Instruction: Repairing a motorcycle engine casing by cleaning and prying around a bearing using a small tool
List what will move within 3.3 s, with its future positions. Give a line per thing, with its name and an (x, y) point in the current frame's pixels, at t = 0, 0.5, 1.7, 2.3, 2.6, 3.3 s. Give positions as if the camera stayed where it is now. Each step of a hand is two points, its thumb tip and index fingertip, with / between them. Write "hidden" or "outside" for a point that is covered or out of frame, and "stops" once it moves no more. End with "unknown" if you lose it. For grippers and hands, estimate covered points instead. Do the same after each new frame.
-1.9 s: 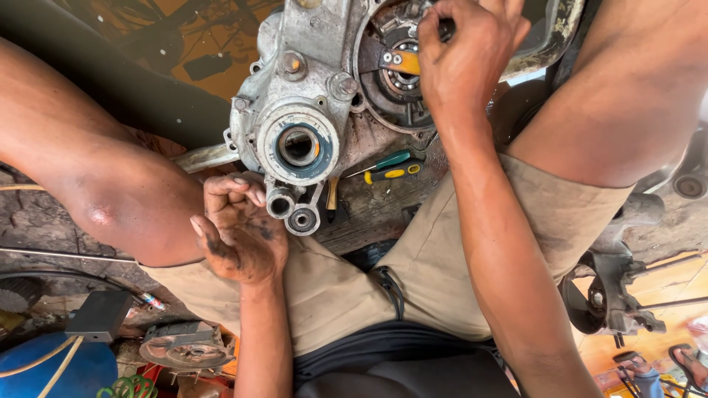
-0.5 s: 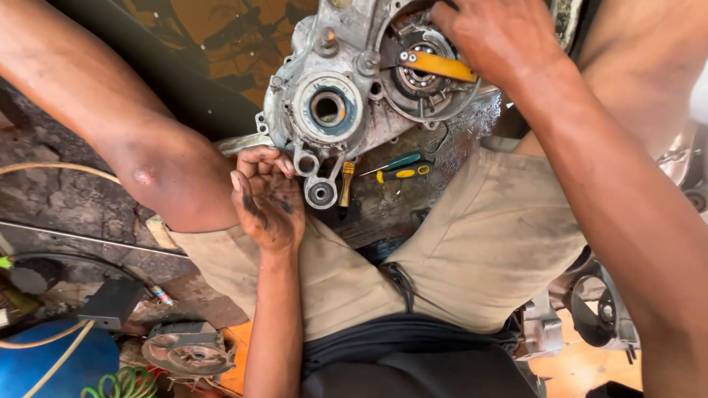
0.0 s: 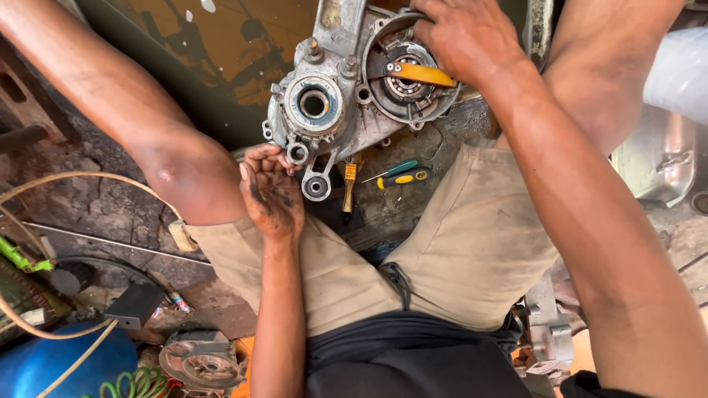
yellow-handled brush tool: (415, 72) (415, 72) (449, 39) stops
right hand: (427, 37)/(424, 29) (455, 32)/(441, 34) (467, 7)/(483, 13) (448, 11)/(448, 28) (444, 12)/(445, 28) (460, 57)/(462, 68)

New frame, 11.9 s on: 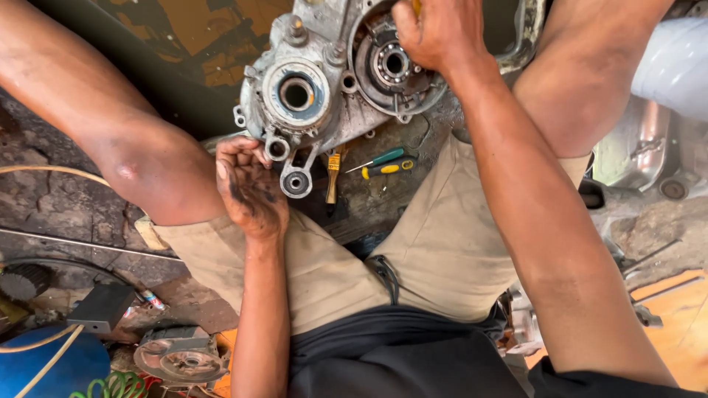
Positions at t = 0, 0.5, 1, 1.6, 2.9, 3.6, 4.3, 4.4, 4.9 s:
yellow-handled brush tool: hidden (452, 16) (415, 87) hidden (396, 69) (431, 64) (420, 70) (416, 75) (397, 85)
aluminium motorcycle engine casing: (332, 66) (330, 68) (332, 64) (332, 66) (328, 65) (327, 66) (324, 69) (319, 70) (312, 64)
left hand: (213, 164)/(246, 140) (212, 167)/(245, 143) (217, 165)/(245, 148) (216, 166)/(243, 152) (220, 167)/(252, 151) (220, 163)/(252, 149) (220, 160)/(249, 148) (215, 160)/(245, 148) (228, 158)/(249, 146)

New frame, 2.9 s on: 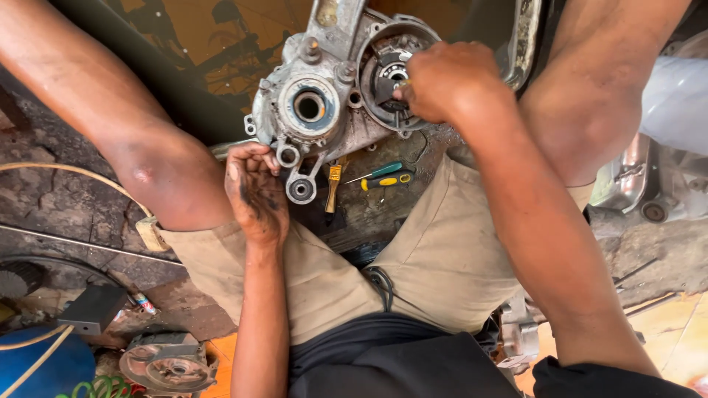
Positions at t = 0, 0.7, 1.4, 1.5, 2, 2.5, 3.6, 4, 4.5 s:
yellow-handled brush tool: (398, 86) (431, 83) (421, 89) (416, 93) (398, 101) (419, 90) (417, 95) (430, 91) (421, 83)
aluminium motorcycle engine casing: (337, 80) (337, 80) (334, 83) (329, 84) (323, 77) (324, 80) stops
left hand: (231, 168)/(261, 155) (231, 164)/(261, 153) (231, 161)/(258, 152) (227, 161)/(255, 152) (240, 159)/(259, 150) (236, 160)/(257, 152) (244, 159)/(257, 151) (244, 160)/(256, 152) (238, 160)/(256, 155)
right hand: (396, 95)/(427, 88) (403, 99)/(424, 85) (403, 99)/(421, 83) (398, 103)/(414, 86) (376, 117)/(393, 99) (393, 103)/(414, 86) (389, 108)/(409, 91) (365, 111)/(392, 105) (399, 97)/(420, 90)

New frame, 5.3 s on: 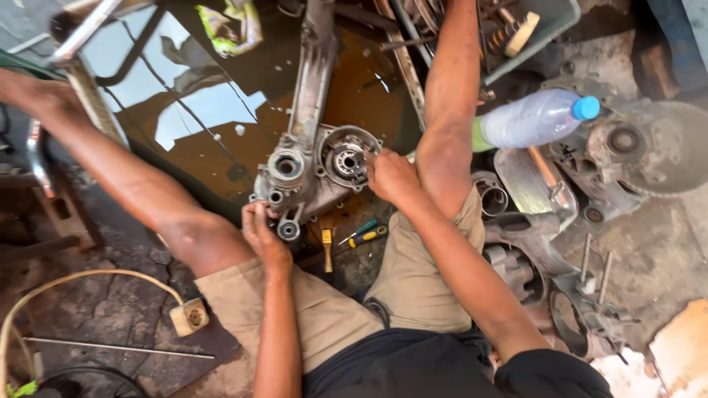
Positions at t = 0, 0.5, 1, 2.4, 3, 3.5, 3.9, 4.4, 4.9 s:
yellow-handled brush tool: (367, 161) (357, 159) hidden (366, 150) (358, 145) (372, 133) (362, 141) stops
left hand: (257, 205)/(266, 206) (271, 207)/(269, 202) (268, 210)/(266, 207) (299, 202)/(268, 196) (296, 199)/(269, 193) stops
right hand: (365, 168)/(366, 160) (362, 169)/(356, 165) (356, 168)/(358, 170) (377, 161)/(360, 156) (362, 133)/(373, 143) (362, 125)/(384, 126) (350, 135)/(382, 136) (363, 137)/(389, 146) (359, 135)/(380, 138)

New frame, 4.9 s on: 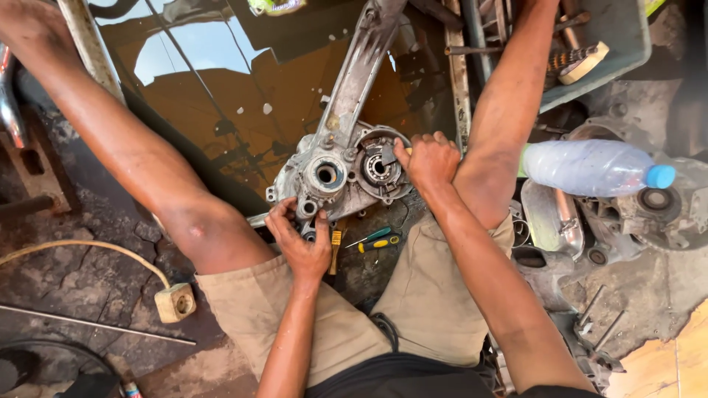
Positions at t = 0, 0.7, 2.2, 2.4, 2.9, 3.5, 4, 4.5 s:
right hand: (397, 143)/(417, 149) (401, 141)/(418, 152) (390, 169)/(386, 161) (387, 169)/(383, 159) (387, 169)/(385, 163) (395, 171)/(391, 157) (395, 174)/(391, 157) (393, 172)/(393, 171)

